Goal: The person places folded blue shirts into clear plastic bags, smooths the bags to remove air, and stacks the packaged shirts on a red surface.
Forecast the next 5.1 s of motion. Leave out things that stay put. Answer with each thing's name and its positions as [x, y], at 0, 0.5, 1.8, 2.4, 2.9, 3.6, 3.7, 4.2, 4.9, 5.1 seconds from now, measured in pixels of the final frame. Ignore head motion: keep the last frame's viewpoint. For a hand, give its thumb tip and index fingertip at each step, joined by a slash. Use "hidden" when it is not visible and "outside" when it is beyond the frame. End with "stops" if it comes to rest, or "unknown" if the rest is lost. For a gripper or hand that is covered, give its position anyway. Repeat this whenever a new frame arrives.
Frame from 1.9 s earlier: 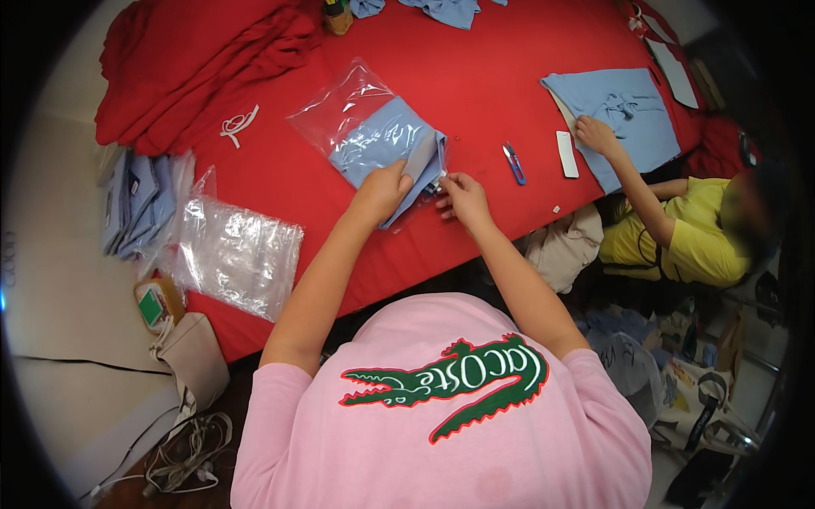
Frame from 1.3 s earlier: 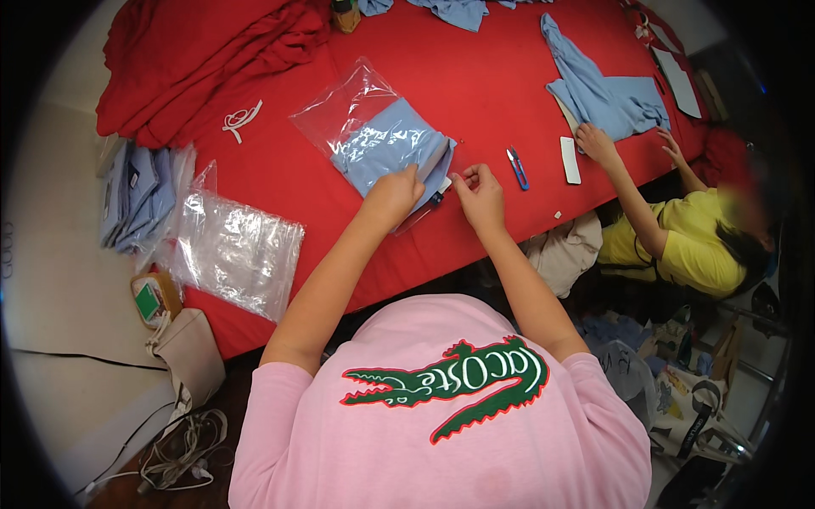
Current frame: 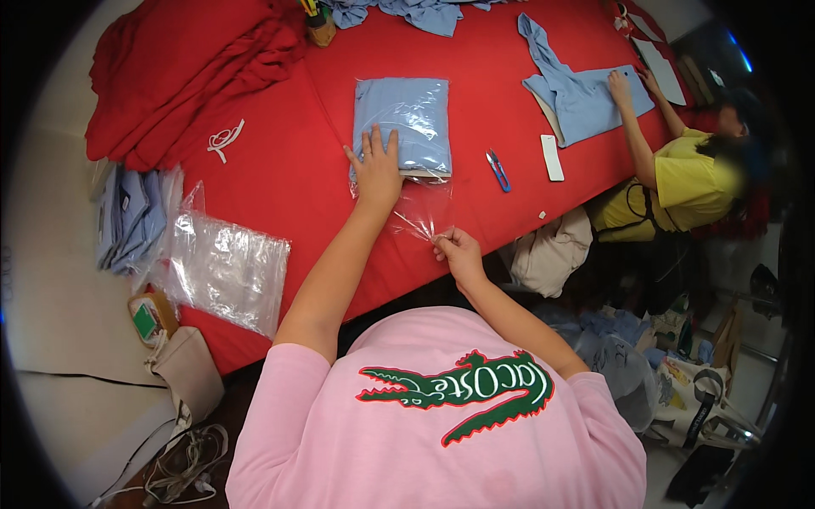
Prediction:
folded blue shirt: [402, 127] [410, 157] [415, 197] [413, 196] [412, 203] [408, 199] [406, 191] [421, 198] [407, 214] [360, 213]
clear plastic bag: [402, 145] [412, 176] [418, 206] [416, 206] [417, 213] [414, 209] [415, 208] [409, 183] [402, 200] [359, 218]
left hand: [399, 171]/[396, 130] [408, 232]/[422, 198] [352, 183]/[356, 188] [350, 179]/[354, 191] [364, 181]/[338, 171] [446, 252]/[455, 215] [439, 240]/[442, 208] [366, 168]/[369, 156] [343, 170]/[345, 173] [331, 151]/[324, 149]
right hand: [436, 236]/[435, 239] [452, 266]/[456, 278] [367, 201]/[371, 193] [369, 217]/[354, 192] [476, 286]/[468, 257] [489, 279]/[474, 273] [491, 274]/[478, 265] [414, 101]/[409, 109] [447, 125]/[429, 138] [447, 270]/[429, 262]

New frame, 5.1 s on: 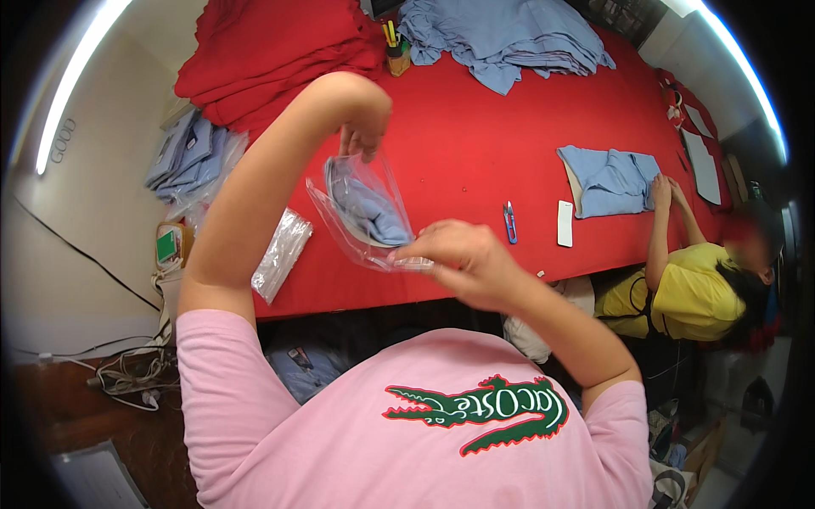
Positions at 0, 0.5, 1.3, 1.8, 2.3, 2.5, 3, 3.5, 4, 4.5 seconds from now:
folded blue shirt: [364, 209] [406, 222] [410, 220] [408, 223] [407, 227] [409, 228] [409, 229] [400, 238] [366, 263] [364, 265]
clear plastic bag: [363, 213] [424, 226] [425, 222] [418, 226] [419, 231] [421, 232] [426, 235] [417, 240] [384, 252] [381, 254]
left hand: [360, 159]/[356, 156] [469, 208]/[466, 200] [486, 274]/[482, 256] [491, 280]/[488, 274] [443, 243]/[442, 230] [417, 235]/[416, 206] [452, 230]/[455, 192] [444, 228]/[446, 202] [391, 227]/[381, 210] [389, 225]/[381, 210]
right hand: [414, 267]/[401, 256] [482, 286]/[476, 279] [495, 273]/[492, 260] [462, 238]/[454, 231] [463, 260]/[439, 238] [459, 257]/[435, 237] [493, 297]/[484, 290] [497, 275]/[495, 269] [470, 250]/[459, 248] [473, 247]/[464, 250]

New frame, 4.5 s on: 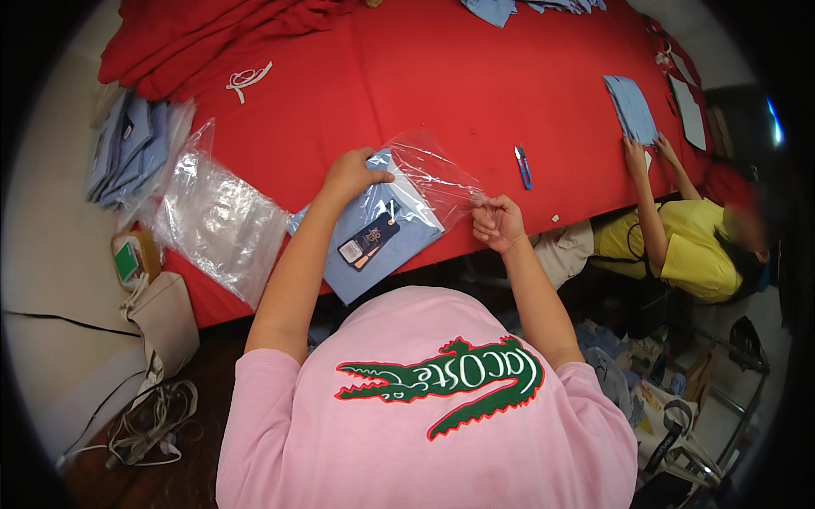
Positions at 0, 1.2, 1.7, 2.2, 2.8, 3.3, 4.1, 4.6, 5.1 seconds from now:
folded blue shirt: [367, 229] [366, 97] [373, 154] [373, 152] [365, 153] [365, 153] [371, 144] [363, 147] [349, 150]
clear plastic bag: [385, 214] [374, 111] [376, 165] [374, 155] [365, 156] [365, 153] [371, 144] [363, 147] [349, 150]
left hand: [390, 180]/[375, 161] [296, 139]/[315, 125] [350, 251]/[353, 238] [337, 191]/[347, 196] [334, 181]/[336, 194] [375, 164]/[367, 130] [386, 161]/[369, 128] outside unknown
right hand: [489, 198]/[480, 203] [480, 146]/[472, 139] [448, 225]/[448, 221] [432, 167]/[430, 170] [418, 156]/[425, 157] [379, 178]/[375, 144] [387, 177]/[382, 143] [411, 195]/[386, 163] [398, 185]/[364, 178]

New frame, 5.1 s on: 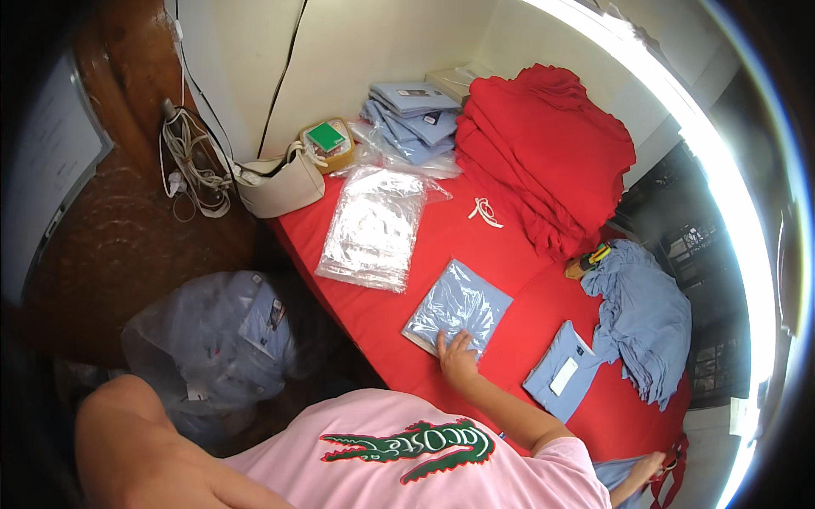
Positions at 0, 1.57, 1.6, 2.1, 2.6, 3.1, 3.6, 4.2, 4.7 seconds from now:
folded blue shirt: [457, 312] [416, 93] [416, 93] [417, 98] [402, 88] [540, 373] [619, 481] [643, 493] [643, 493]
clear plastic bag: [457, 312] [416, 93] [416, 93] [417, 98] [402, 88] [540, 373] [619, 481] [643, 493] [643, 493]
folded blue shirt: [563, 370] [563, 370] [563, 370] [563, 370] [563, 370] [563, 370] [563, 370] [562, 372] [499, 350]
right hand: [447, 358]/[444, 332] [446, 289]/[449, 281] [446, 304]/[450, 297] [499, 375]/[501, 371] [451, 353]/[451, 346] [512, 388]/[512, 382] [580, 473]/[584, 473] [560, 399]/[554, 399] [476, 378]/[480, 378]

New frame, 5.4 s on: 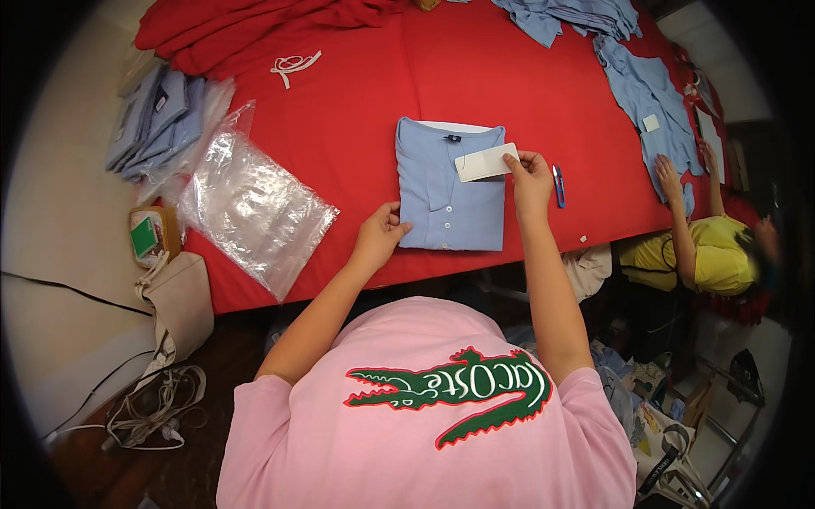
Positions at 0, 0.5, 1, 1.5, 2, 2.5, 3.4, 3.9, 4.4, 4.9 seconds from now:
folded blue shirt: [451, 186] [443, 184] [425, 189] [425, 189] [425, 189] [425, 189] [449, 191] [470, 245] [458, 230] [458, 230]
clear plastic bag: hidden [257, 203] [257, 203] [251, 209] [348, 279] [353, 272] [550, 282] [568, 270] [584, 282] [536, 298]
left hand: [408, 225]/[404, 206] [305, 239]/[283, 217] [287, 239]/[274, 218] [290, 254]/[270, 238] [276, 201]/[268, 186] [326, 193]/[309, 159] [419, 233]/[399, 211] [509, 294]/[478, 256] [560, 300]/[559, 253] [506, 341]/[487, 251]
right hand: [507, 155]/[511, 155] [466, 252]/[470, 246] [299, 191]/[308, 156] [264, 184]/[270, 179] [395, 234]/[386, 227] [396, 291]/[402, 294] [598, 281]/[590, 271] [614, 283]/[608, 275] [586, 327]/[594, 315] [566, 249]/[560, 246]

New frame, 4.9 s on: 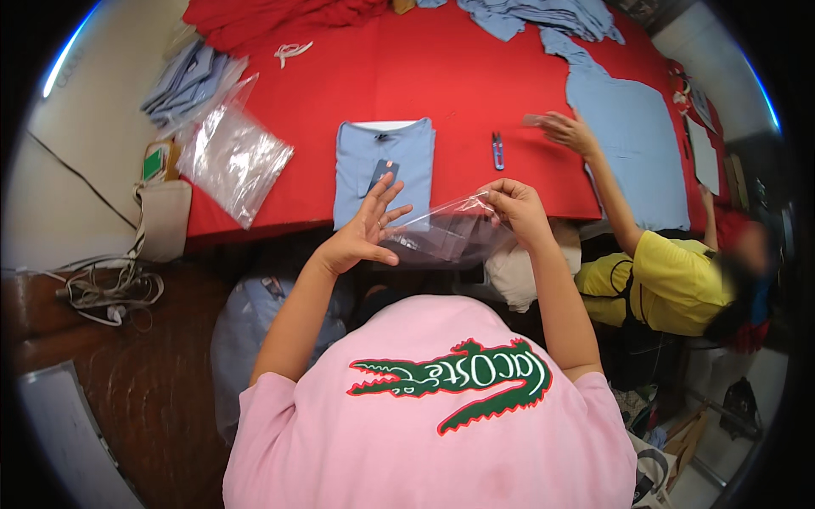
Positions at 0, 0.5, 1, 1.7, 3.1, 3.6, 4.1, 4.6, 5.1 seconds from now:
folded blue shirt: [383, 172] [383, 172] [383, 172] [383, 172] [383, 172] [383, 172] [384, 167] [381, 159] [376, 154]
clear plastic bag: [446, 232] [429, 223] [426, 257] [386, 242] [387, 230] [383, 221] [388, 212] [386, 189] [383, 181]
left hand: [399, 258]/[392, 175] [388, 197]/[418, 211] [414, 236]/[412, 252] [354, 239]/[355, 235] [342, 189]/[340, 191] [351, 178]/[347, 174] [353, 178]/[349, 172] [356, 168]/[351, 164] [356, 142]/[348, 140]
right hand: [485, 191]/[481, 190] [462, 197]/[457, 187] [465, 239]/[465, 239] [429, 213]/[429, 213] [430, 186]/[433, 185] [431, 183]/[432, 184] [436, 172]/[438, 167] [441, 171]/[440, 163] [413, 149]/[406, 134]

